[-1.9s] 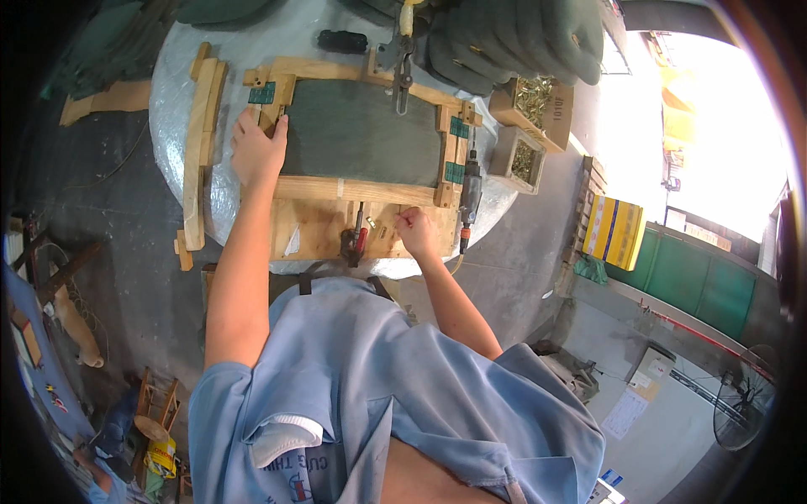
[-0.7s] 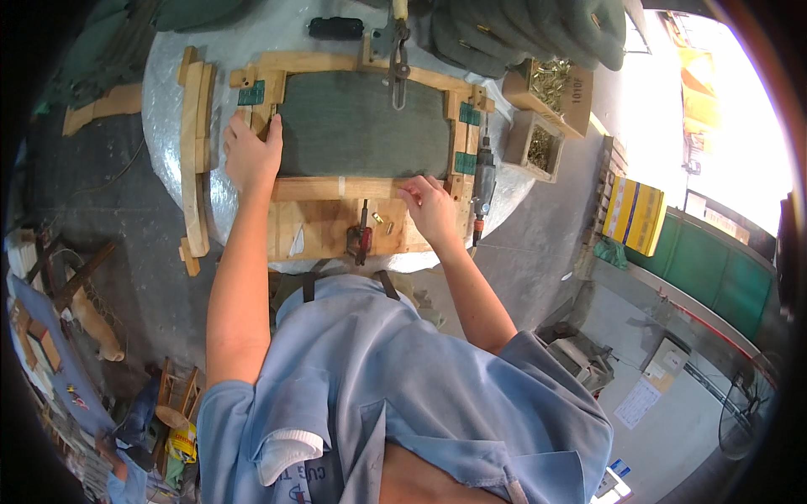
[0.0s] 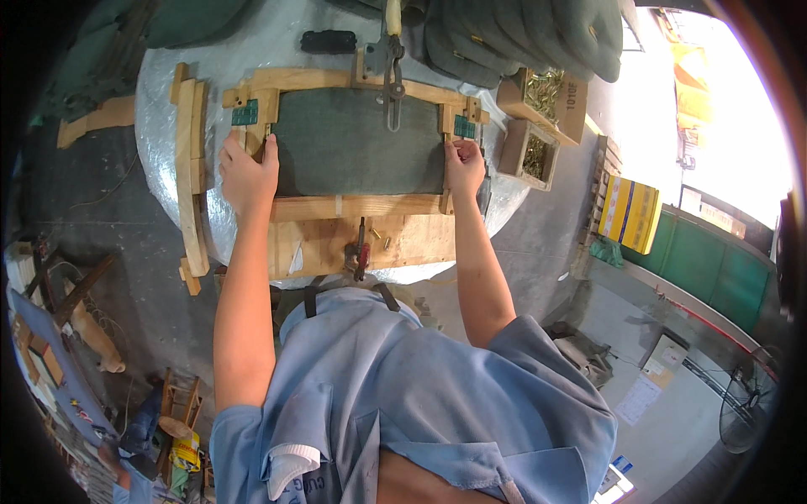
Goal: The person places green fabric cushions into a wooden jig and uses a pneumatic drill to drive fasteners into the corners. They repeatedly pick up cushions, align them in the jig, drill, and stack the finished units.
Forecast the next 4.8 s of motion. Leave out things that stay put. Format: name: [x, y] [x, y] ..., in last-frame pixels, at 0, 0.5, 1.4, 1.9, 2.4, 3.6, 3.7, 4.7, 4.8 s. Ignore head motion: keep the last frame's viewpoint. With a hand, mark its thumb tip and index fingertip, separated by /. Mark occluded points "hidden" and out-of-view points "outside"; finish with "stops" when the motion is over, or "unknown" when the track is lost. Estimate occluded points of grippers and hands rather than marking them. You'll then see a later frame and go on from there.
grey pneumatic screwdriver with orange collar: [484, 192] [484, 192] [482, 212] [504, 234] [552, 265] [565, 205] [567, 211] [567, 218] [563, 210]
left hand: [272, 138]/[233, 136] [269, 139]/[230, 137] [451, 222]/[440, 216] [486, 188]/[491, 205] [551, 206]/[542, 213] [461, 200]/[450, 203] [464, 197]/[454, 199] [375, 195]/[394, 209] [370, 203]/[395, 209]
right hand: [449, 140]/[455, 147] [444, 137]/[452, 145] [478, 213]/[482, 201] [494, 298]/[503, 273] [547, 267]/[561, 225] [557, 187]/[567, 184] [561, 195]/[570, 194] [559, 201]/[574, 201] [555, 192]/[570, 193]

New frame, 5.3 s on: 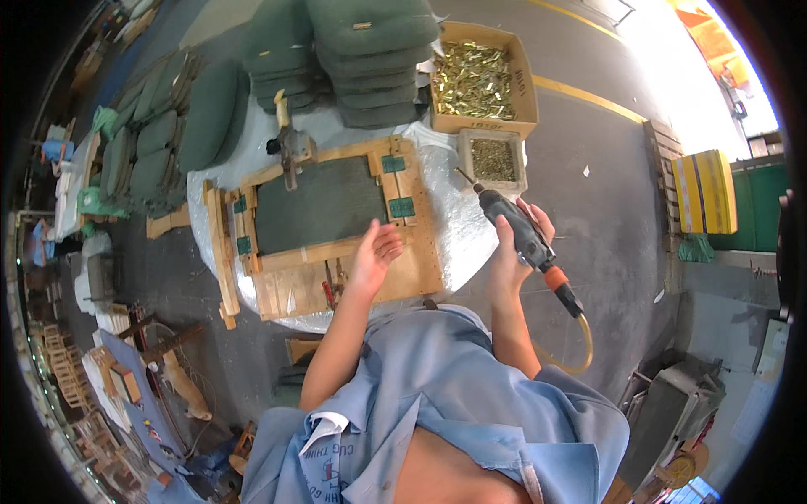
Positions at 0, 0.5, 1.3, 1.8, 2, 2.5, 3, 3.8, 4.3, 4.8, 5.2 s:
grey pneumatic screwdriver with orange collar: [520, 231] [496, 256] [545, 239] [543, 244] [535, 251] [503, 266] [484, 259] [438, 181] [418, 180] [384, 144] [390, 132]
left hand: [370, 223]/[388, 228] [389, 200]/[398, 203] [435, 178]/[439, 182] [409, 189]/[417, 191] [402, 193]/[409, 196] [380, 198]/[389, 204] [375, 205]/[385, 211] [374, 207]/[386, 182] [377, 204]/[388, 184] stops
right hand: [501, 219]/[535, 206] [482, 254]/[512, 229] [528, 220]/[554, 217] [527, 227]/[555, 223] [524, 243]/[551, 232] [487, 265]/[513, 242] [464, 255]/[491, 235] [413, 182]/[429, 158] [393, 181]/[406, 159] [366, 158]/[371, 136] [372, 150]/[377, 128]

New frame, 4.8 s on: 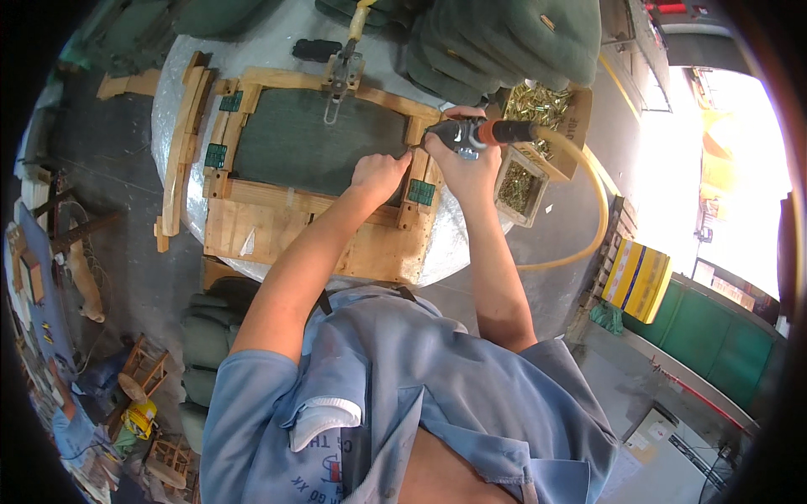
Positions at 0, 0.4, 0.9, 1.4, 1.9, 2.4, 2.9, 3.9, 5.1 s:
grey pneumatic screwdriver with orange collar: [463, 135] [475, 126] [466, 131] [500, 237] [492, 290] [497, 293] [503, 282] [507, 255] [482, 167]
left hand: [391, 171]/[409, 155] [389, 168]/[410, 152] [389, 168]/[410, 154] [346, 184]/[361, 177] [365, 186]/[396, 195] [369, 202]/[381, 204] [358, 215]/[365, 211] [370, 240]/[371, 240] [338, 140]/[335, 161]
right hand: [435, 137]/[453, 117] [444, 130]/[461, 111] [437, 137]/[454, 116] [476, 226]/[502, 206] [470, 285]/[500, 259] [477, 284]/[508, 262] [498, 279]/[515, 252] [506, 254]/[511, 225] [451, 159]/[470, 140]

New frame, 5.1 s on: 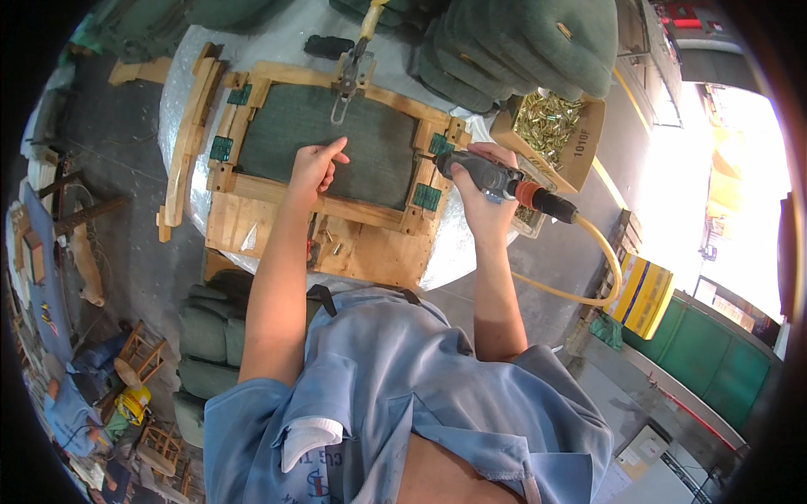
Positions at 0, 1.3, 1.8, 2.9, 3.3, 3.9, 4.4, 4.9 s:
grey pneumatic screwdriver with orange collar: [489, 176] [471, 155] [461, 265] [487, 161] [477, 138] [426, 257] [347, 284] [351, 283]
left hand: [346, 140]/[342, 162] [347, 141]/[342, 163] [326, 161]/[339, 173] [301, 151]/[298, 168] [303, 152]/[300, 166] [265, 169]/[303, 177] [250, 171]/[291, 182] [260, 187]/[270, 192]
right hand: [458, 166]/[479, 148] [442, 154]/[459, 139] [433, 240]/[469, 227] [457, 154]/[479, 138] [449, 148]/[460, 121] [403, 248]/[439, 215] [322, 276]/[361, 246] [324, 272]/[370, 242]

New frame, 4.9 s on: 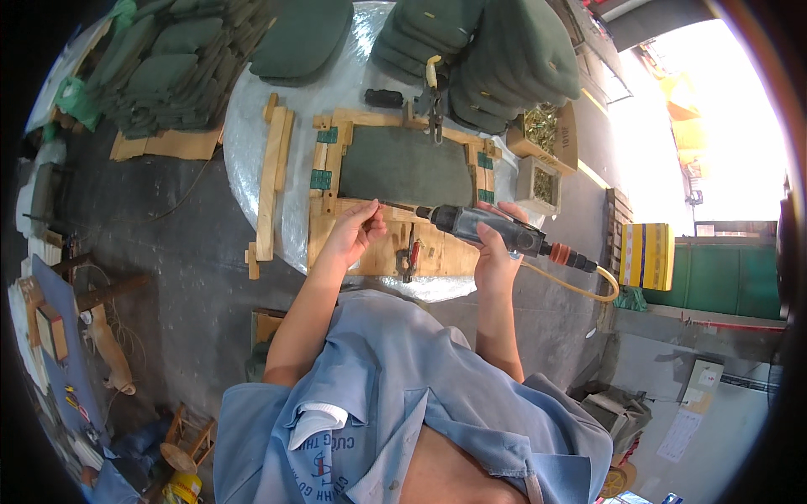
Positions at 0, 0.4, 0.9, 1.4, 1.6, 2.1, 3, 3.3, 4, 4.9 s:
grey pneumatic screwdriver with orange collar: [497, 232] [496, 232] [485, 233] [461, 194] [443, 162] [417, 145] [391, 135] [371, 98] [365, 91] [362, 108]
left hand: [372, 203]/[379, 207] [373, 198]/[379, 198] [370, 192]/[374, 191] [368, 187]/[369, 187] [341, 169]/[345, 154] [337, 179]/[345, 157] [345, 179]/[347, 157] stops
right hand: [480, 228]/[500, 204] [480, 227]/[501, 205] [470, 227]/[493, 206] [437, 189]/[460, 169] [417, 160]/[439, 141] [387, 143]/[402, 126] [362, 140]/[372, 119] [347, 116]/[356, 93] [343, 110]/[349, 90] [344, 125]/[345, 101]

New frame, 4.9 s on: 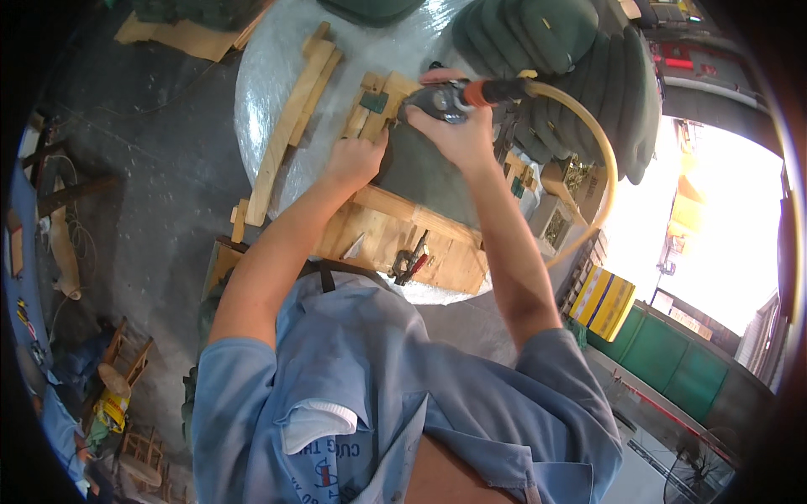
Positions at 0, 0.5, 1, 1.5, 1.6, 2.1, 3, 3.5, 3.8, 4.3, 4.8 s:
grey pneumatic screwdriver with orange collar: [444, 101] [433, 92] [441, 98] [480, 249] [479, 258] [489, 275] [493, 271] [488, 251] [494, 234] [482, 153] [456, 126]
left hand: [373, 152]/[385, 129] [382, 144]/[384, 133] [380, 143]/[382, 135] [316, 154]/[356, 150] [321, 159]/[363, 154] [351, 185]/[365, 185] [365, 182]/[378, 189] [359, 174]/[366, 179] [365, 164]/[372, 168] [370, 131]/[358, 129] [374, 130]/[364, 130]
right hand: [413, 110]/[426, 82] [414, 117]/[398, 89] [417, 117]/[408, 86] [455, 247]/[487, 217] [454, 255]/[488, 226] [466, 272]/[501, 243] [474, 268]/[505, 242] [469, 247]/[497, 222] [472, 226]/[500, 206] [451, 142]/[475, 122] [421, 122]/[440, 99]

